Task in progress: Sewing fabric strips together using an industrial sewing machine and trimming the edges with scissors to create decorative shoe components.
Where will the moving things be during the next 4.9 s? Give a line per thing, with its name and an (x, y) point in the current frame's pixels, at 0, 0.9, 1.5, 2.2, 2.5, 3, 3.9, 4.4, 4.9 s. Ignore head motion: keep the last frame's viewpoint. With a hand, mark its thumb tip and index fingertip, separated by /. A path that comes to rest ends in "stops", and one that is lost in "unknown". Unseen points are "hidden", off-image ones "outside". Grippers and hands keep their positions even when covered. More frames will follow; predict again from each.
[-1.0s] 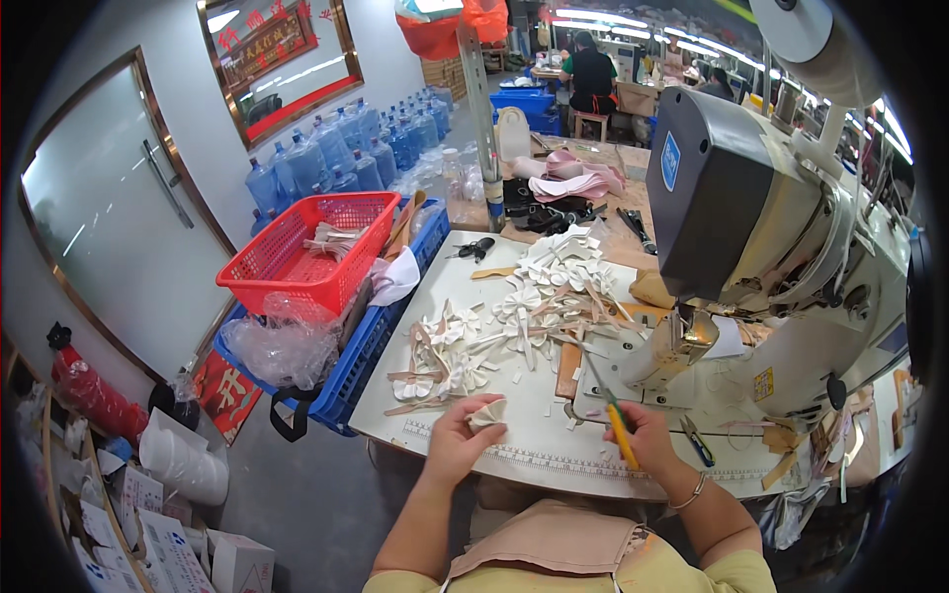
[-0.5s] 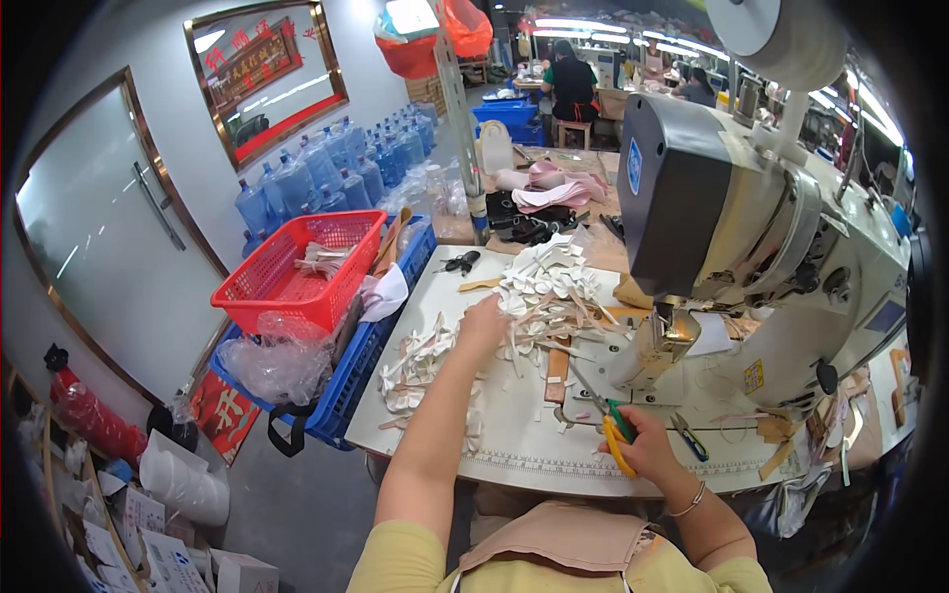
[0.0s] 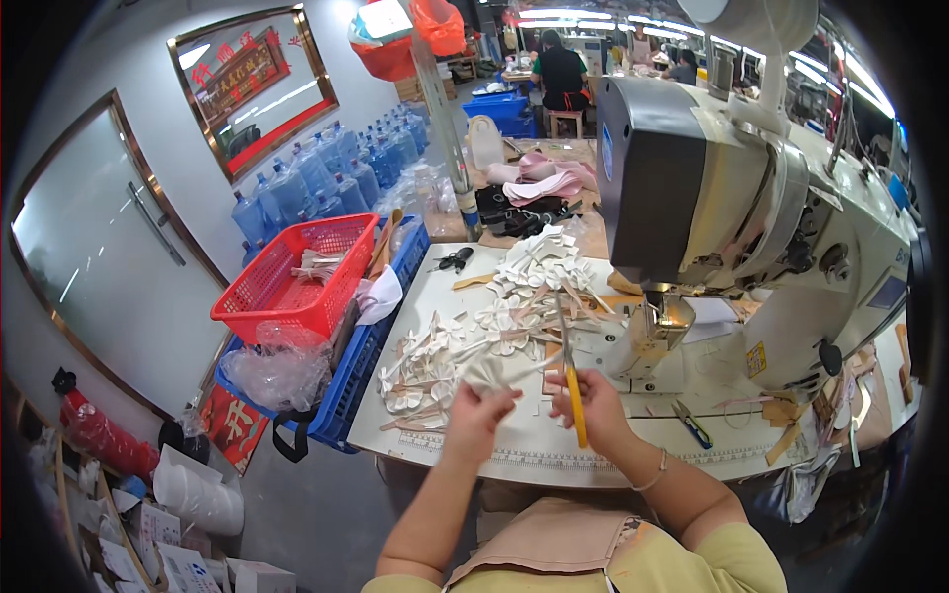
scissors with yellow and green handles: (569, 371) (558, 393) (573, 432) (574, 439) (572, 441) (602, 415) (581, 356) (567, 399) (578, 439)
white bow with strap: (488, 377) (480, 415) (489, 423) (491, 421) (491, 425) hidden hidden hidden hidden
white bow with strap: hidden hidden hidden hidden hidden hidden (535, 418) (500, 420) (498, 429)
left hand: (507, 391)/(495, 373) (485, 421)/(469, 410) (496, 428)/(477, 420) (499, 425)/(485, 413) (500, 427)/(488, 413) (507, 355)/(499, 333) (524, 426)/(528, 412) (504, 426)/(486, 408) (506, 436)/(493, 424)
right hand: (556, 399)/(566, 380) (546, 416)/(546, 411) (580, 470)/(578, 427) (575, 475)/(575, 443) (576, 475)/(576, 444) (590, 443)/(600, 424) (553, 377)/(570, 366) (561, 418)/(559, 417) (586, 473)/(582, 442)

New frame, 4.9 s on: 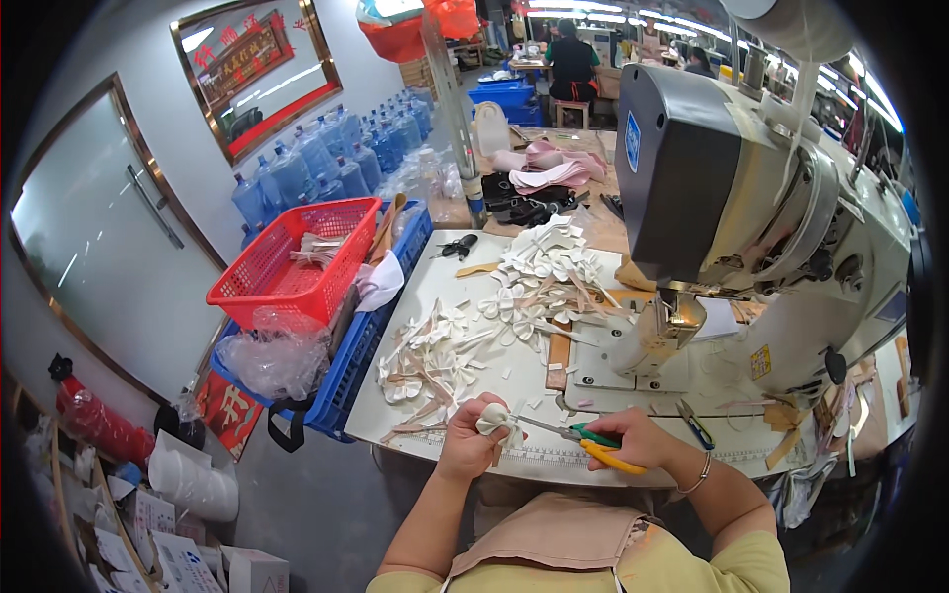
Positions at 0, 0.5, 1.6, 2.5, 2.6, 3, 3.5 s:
scissors with yellow and green handles: (578, 434) (577, 438) (612, 409) (625, 411) (625, 411) (625, 411) hidden
crumpled clear plastic bag: (274, 357) (274, 357) (274, 357) (252, 364) (234, 354) (211, 343) (237, 351)
black phone: hidden hidden hidden (738, 400) (733, 392) (702, 394) hidden
left hand: (507, 431)/(494, 419) (506, 428)/(494, 416) (329, 340)/(323, 337) (320, 369)/(321, 350) (286, 366)/(276, 337) (255, 345)/(237, 319) (282, 366)/(280, 356)
right hand: (587, 471)/(583, 438) (583, 473)/(583, 443) (621, 431)/(629, 413) (759, 373)/(761, 358) (744, 373)/(753, 360) (628, 412)/(640, 395) (329, 388)/(322, 379)

